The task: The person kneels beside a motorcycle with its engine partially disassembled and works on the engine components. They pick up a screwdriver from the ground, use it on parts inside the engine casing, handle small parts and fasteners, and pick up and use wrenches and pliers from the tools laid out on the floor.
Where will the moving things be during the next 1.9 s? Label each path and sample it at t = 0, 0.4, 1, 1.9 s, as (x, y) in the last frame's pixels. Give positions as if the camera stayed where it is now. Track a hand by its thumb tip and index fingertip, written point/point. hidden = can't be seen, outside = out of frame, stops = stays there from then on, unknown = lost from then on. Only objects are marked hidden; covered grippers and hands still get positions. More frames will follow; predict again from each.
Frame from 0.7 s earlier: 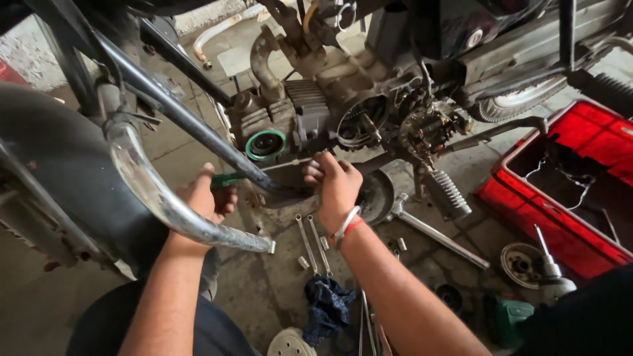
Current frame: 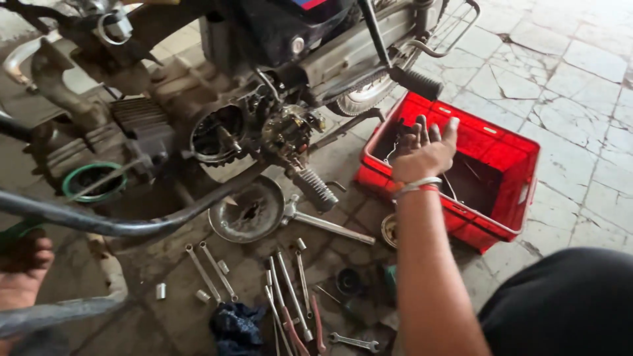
green-handled screwdriver: (26, 208) (2, 195) (201, 323) hidden
right hand: (451, 121)/(432, 123) (391, 133)/(383, 133) (325, 150)/(325, 150) (164, 184)/(171, 189)

